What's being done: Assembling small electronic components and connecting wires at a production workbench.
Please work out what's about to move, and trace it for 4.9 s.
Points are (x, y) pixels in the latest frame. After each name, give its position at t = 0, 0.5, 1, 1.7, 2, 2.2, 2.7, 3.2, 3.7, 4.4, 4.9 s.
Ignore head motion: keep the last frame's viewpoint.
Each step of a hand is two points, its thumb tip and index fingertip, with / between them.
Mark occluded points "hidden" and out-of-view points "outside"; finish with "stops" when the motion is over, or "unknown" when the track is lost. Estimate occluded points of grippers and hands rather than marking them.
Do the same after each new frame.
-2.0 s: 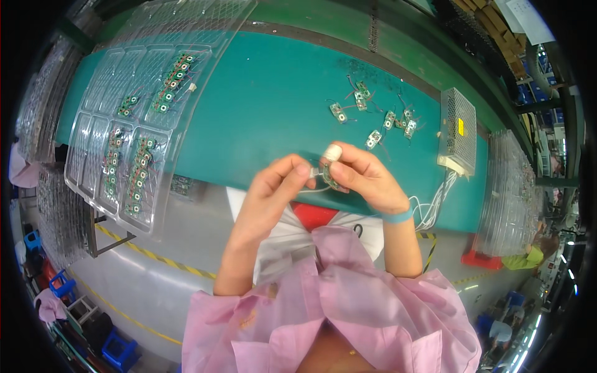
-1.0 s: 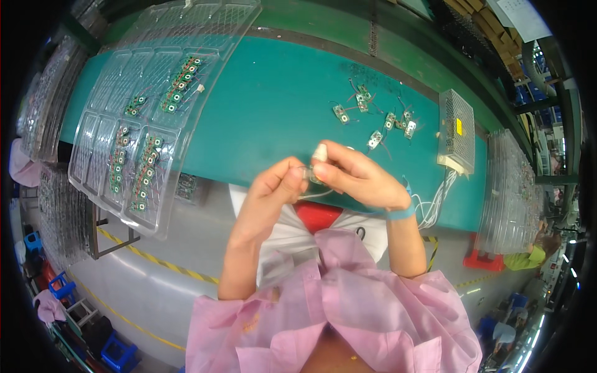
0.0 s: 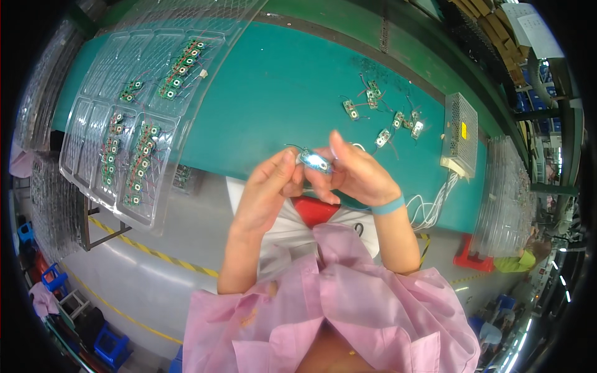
white USB test cable: (299, 159) (298, 166) (267, 160) (268, 159) (268, 159) (271, 159) (272, 159) (320, 174) (327, 186) (317, 190) (294, 171)
small wired circuit board: (316, 162) (302, 166) (263, 114) (271, 125) stops
small wired circuit board: (351, 110) (351, 110) (351, 110) (351, 110) (351, 110) (351, 111) (353, 113) (333, 173) (339, 191) (328, 193) (313, 172)
left hand: (289, 154)/(297, 175) (279, 163)/(300, 163) (262, 159)/(274, 174) (258, 160)/(271, 180) (258, 159)/(271, 177) (262, 160)/(274, 178) (266, 160)/(277, 175) (309, 172)/(320, 185) (315, 180)/(323, 195) (307, 180)/(312, 193) (282, 170)/(295, 172)
right hand: (321, 143)/(317, 181) (335, 144)/(339, 177) (277, 141)/(285, 129) (291, 128)/(287, 114) (355, 113)/(353, 108) (365, 119)/(373, 116) (345, 113)/(356, 108) (338, 166)/(324, 163) (340, 178)/(327, 175) (325, 182)/(314, 178) (336, 158)/(324, 180)

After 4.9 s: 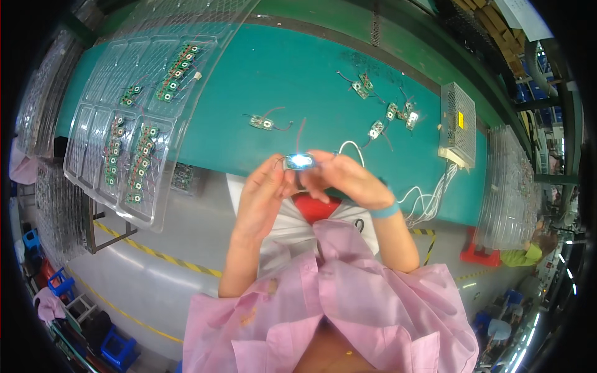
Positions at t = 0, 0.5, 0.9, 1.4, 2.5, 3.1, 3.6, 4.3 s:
white USB test cable: (286, 164) (272, 173) (259, 153) (280, 153) (299, 154) (303, 156) (301, 156) (295, 159)
small wired circuit board: (300, 161) (389, 79) (266, 92) (261, 100) stops
small wired circuit board: (360, 90) (360, 90) (360, 90) (355, 86) (326, 126) (314, 145) (306, 149) (306, 156)
left hand: (275, 163)/(287, 165) (265, 173)/(276, 182) (251, 156)/(263, 169) (272, 154)/(281, 167) (293, 158)/(302, 169) (299, 163)/(306, 166) (296, 163)/(300, 162) (285, 154)/(295, 179)
right hand: (326, 149)/(316, 171) (384, 90)/(380, 112) (277, 99)/(286, 96) (357, 91)/(356, 86) (341, 123)/(328, 124) (323, 144)/(310, 144) (314, 145)/(300, 152) (313, 140)/(314, 177)

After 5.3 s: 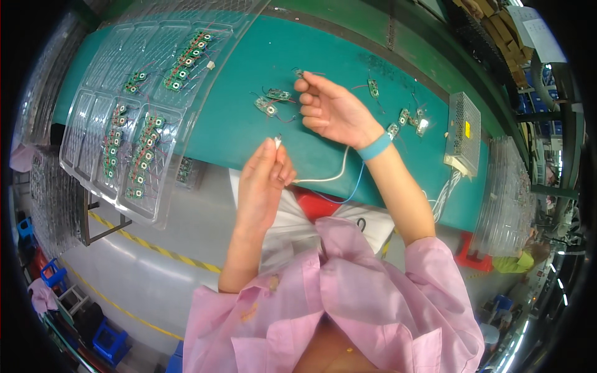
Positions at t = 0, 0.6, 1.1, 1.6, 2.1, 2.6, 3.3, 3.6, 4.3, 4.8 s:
white USB test cable: (277, 142) (276, 143) (278, 144) (332, 162) (340, 173) (324, 176) (314, 170) (314, 175) (283, 156) (298, 156)
small wired circuit board: (301, 76) (302, 88) stops
small wired circuit board: (373, 89) (373, 89) (378, 86) (347, 158) (349, 172) (333, 178) (332, 169) (336, 166) (292, 121) (292, 121)
left hand: (267, 141)/(279, 159) (268, 143)/(279, 161) (269, 144)/(283, 161) (322, 159)/(325, 179) (327, 171)/(327, 193) (316, 171)/(315, 190) (305, 164)/(315, 179) (299, 167)/(309, 185) (280, 154)/(289, 176) (292, 155)/(300, 176)
right hand: (312, 74)/(309, 89) (380, 84)/(383, 89) (382, 87)/(378, 92) (354, 152)/(341, 157) (354, 167)/(346, 174) (335, 173)/(336, 182) (336, 164)/(338, 188) (359, 148)/(362, 180) (377, 136)/(384, 121) (386, 130)/(395, 126)

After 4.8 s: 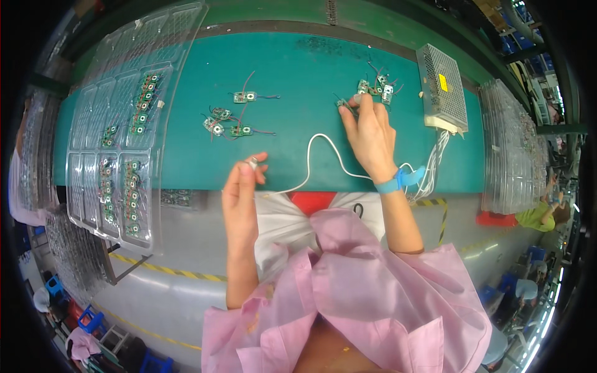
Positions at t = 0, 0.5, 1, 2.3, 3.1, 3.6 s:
white USB test cable: (253, 164) (287, 171) (300, 179) (301, 186) (286, 189) (273, 178)
small wired circuit board: (343, 105) (317, 156) (309, 181) (308, 188) (289, 189) (284, 173)
left hand: (246, 165)/(261, 183) (275, 172)/(287, 189) (289, 180)/(297, 198) (289, 186)/(295, 204) (278, 186)/(290, 192) (263, 178)/(278, 177)
right hand: (347, 110)/(357, 103) (330, 148)/(317, 152) (318, 176)/(303, 172) (315, 188)/(303, 182) (293, 181)/(291, 192) (299, 161)/(292, 192)

